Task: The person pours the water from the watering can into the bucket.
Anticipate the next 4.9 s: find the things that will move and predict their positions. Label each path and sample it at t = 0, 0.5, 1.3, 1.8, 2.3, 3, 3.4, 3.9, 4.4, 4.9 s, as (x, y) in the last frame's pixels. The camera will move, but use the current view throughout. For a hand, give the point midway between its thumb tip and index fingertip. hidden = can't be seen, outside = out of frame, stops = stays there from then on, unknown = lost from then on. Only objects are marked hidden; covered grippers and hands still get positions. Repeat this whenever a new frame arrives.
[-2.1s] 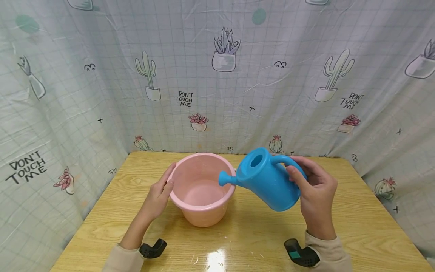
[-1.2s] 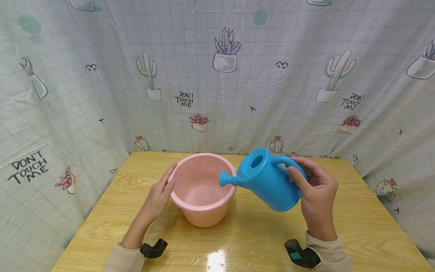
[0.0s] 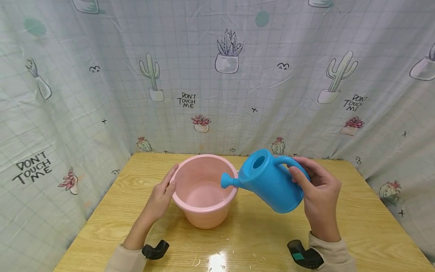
blue plastic watering can: (271, 182) (269, 180) (268, 177) (267, 176) (267, 176) (265, 176) (263, 172) (260, 168) (257, 165) (254, 164)
right hand: (292, 164) (291, 161) (287, 156) (285, 154) (284, 154) (282, 153) (276, 149) (266, 144) (259, 141) (254, 140)

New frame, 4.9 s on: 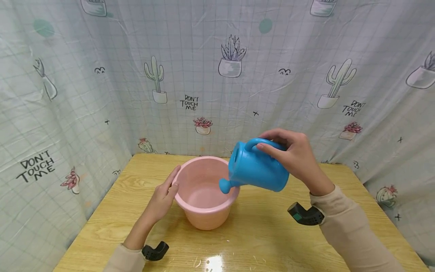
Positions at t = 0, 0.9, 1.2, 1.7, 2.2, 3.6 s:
blue plastic watering can: (258, 166) (257, 166) (257, 167) (256, 173) (263, 182) (278, 195)
right hand: (258, 143) (257, 143) (257, 144) (256, 150) (276, 172) (295, 206)

